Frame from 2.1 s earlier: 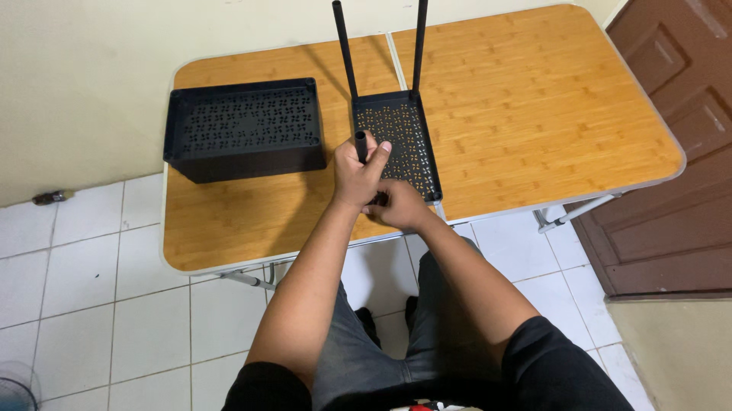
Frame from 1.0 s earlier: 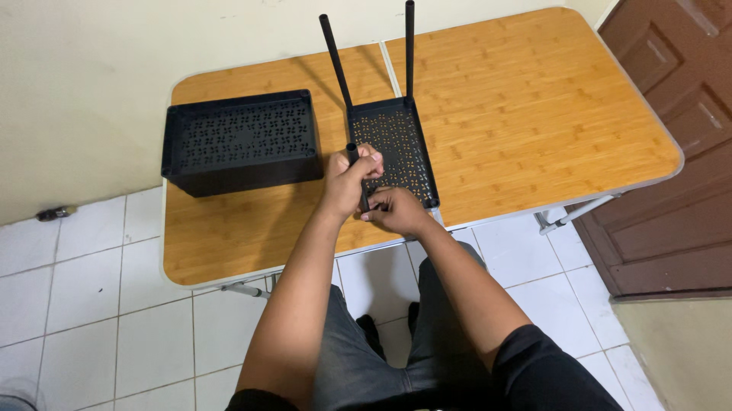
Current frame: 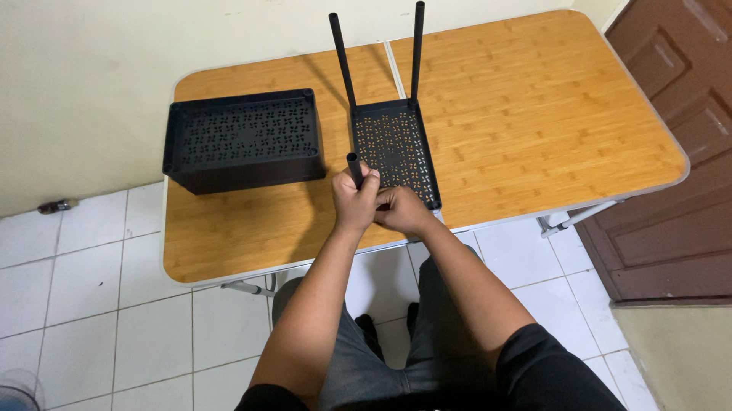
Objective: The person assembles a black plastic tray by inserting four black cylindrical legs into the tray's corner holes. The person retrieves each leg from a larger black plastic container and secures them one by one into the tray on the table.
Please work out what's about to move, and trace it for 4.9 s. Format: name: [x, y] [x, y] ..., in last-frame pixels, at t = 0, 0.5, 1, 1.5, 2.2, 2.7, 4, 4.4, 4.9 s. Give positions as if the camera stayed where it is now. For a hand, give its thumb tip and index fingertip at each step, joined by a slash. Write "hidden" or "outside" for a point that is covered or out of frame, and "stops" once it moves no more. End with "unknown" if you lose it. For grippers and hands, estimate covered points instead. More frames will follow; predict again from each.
left hand: [374, 173]/[369, 186] [379, 173]/[370, 187] [379, 170]/[374, 181] [383, 174]/[370, 188] [380, 172]/[377, 185] [378, 179]/[372, 172] [385, 183]/[367, 193] [381, 186]/[367, 194] [380, 169]/[372, 174]

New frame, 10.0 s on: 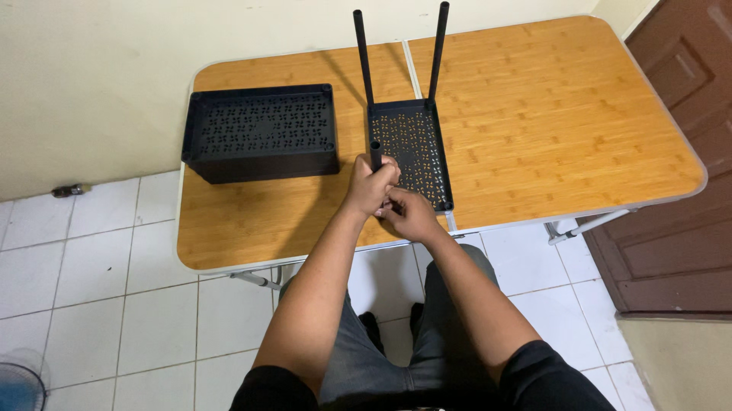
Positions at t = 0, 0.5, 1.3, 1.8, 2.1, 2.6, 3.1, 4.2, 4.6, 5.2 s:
left hand: [393, 167]/[391, 183] [390, 168]/[393, 173] [392, 173]/[384, 187] [392, 171]/[380, 184] [389, 170]/[381, 184] [397, 173]/[390, 170] [388, 183]/[370, 155] [325, 216]/[296, 185] [277, 219]/[248, 187] [252, 202]/[233, 179]
right hand: [378, 214]/[383, 203] [385, 210]/[381, 199] [380, 213]/[385, 200] [374, 211]/[382, 195] [379, 210]/[381, 190] [379, 209]/[388, 198] [384, 213]/[392, 186] [355, 239]/[358, 206] [315, 240]/[314, 206] [284, 204]/[282, 177]

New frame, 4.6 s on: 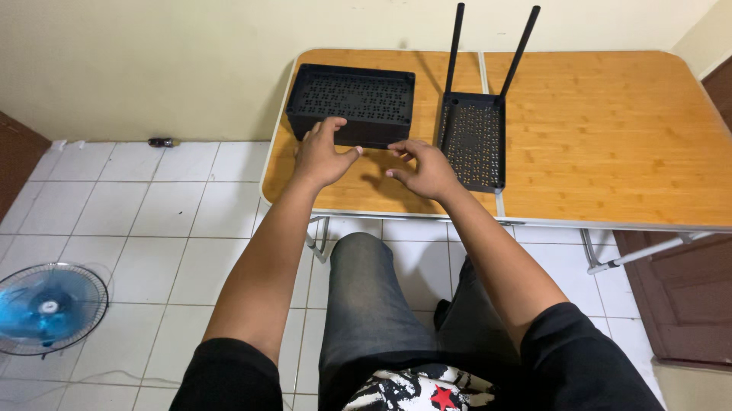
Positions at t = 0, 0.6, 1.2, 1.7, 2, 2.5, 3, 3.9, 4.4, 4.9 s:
black cylindrical leg: hidden hidden hidden [348, 127] [346, 118] [337, 104] [337, 87] [448, 50] [504, 67] [510, 108]
left hand: [359, 152]/[341, 123] [336, 142]/[324, 121] [331, 123]/[332, 121] [334, 123]/[331, 120] [332, 113]/[331, 112] [325, 101]/[304, 94] [327, 75]/[290, 49] [468, 77]/[462, 53] [517, 96]/[516, 75] [518, 127]/[521, 111]
right hand: [387, 175]/[391, 148] [363, 146]/[366, 123] [365, 122]/[365, 121] [361, 122]/[367, 127] [358, 121]/[366, 121] [367, 108]/[372, 112] [375, 113]/[377, 114] [468, 108]/[460, 105] [508, 126]/[503, 115] [507, 149]/[506, 140]

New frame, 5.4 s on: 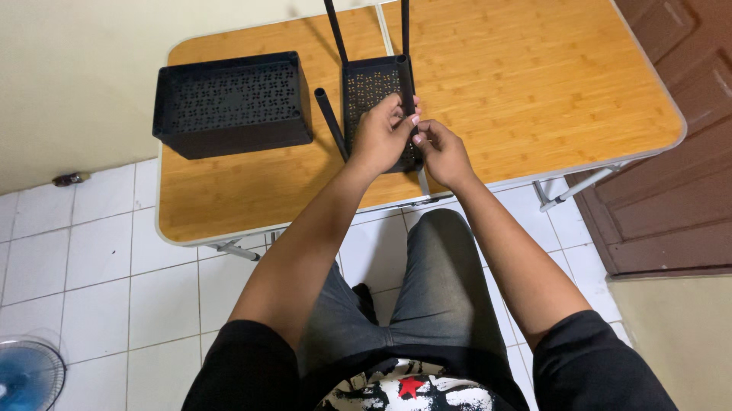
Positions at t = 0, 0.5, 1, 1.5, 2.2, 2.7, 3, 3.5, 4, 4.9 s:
black perforated tray with legs: [377, 105] [377, 105] [377, 105] [383, 108] [397, 108] [400, 109] [397, 107] [394, 105] [398, 104] [407, 109]
black cylindrical leg: [408, 103] [414, 108] [424, 120] [421, 124] [394, 131] [364, 127] stops
left hand: [415, 117]/[417, 101] [421, 122]/[424, 108] [427, 130]/[431, 114] [424, 133]/[431, 120] [395, 141]/[403, 121] [376, 120]/[372, 100] [372, 118]/[373, 112] [387, 119]/[369, 128] [386, 116]/[367, 130] [376, 110]/[376, 113]
right hand: [416, 137]/[413, 131] [419, 141]/[416, 134] [424, 148]/[422, 139] [428, 166]/[426, 157] [398, 177]/[403, 164] [374, 175]/[383, 164] [373, 169]/[369, 159] [372, 169]/[371, 162] [368, 168]/[368, 163] [377, 167]/[374, 163]

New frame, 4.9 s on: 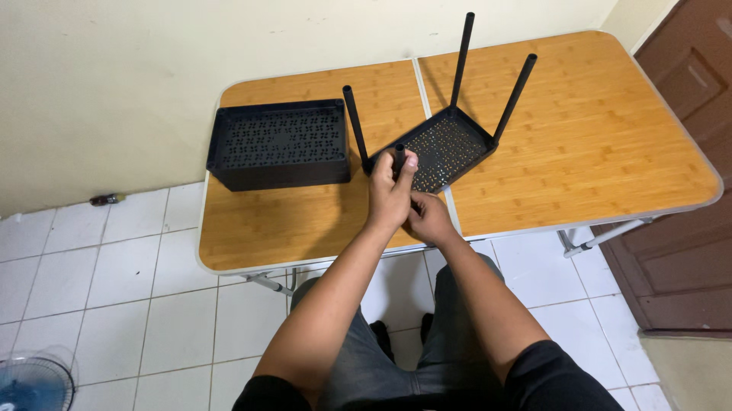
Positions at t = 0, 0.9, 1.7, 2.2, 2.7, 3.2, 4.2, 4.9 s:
left hand: [413, 159]/[412, 161] [418, 157]/[400, 170] [413, 164]/[397, 172] [420, 156]/[401, 175] [411, 152]/[408, 166] [412, 158]/[403, 170] [410, 160]/[396, 171] [414, 150]/[410, 164]

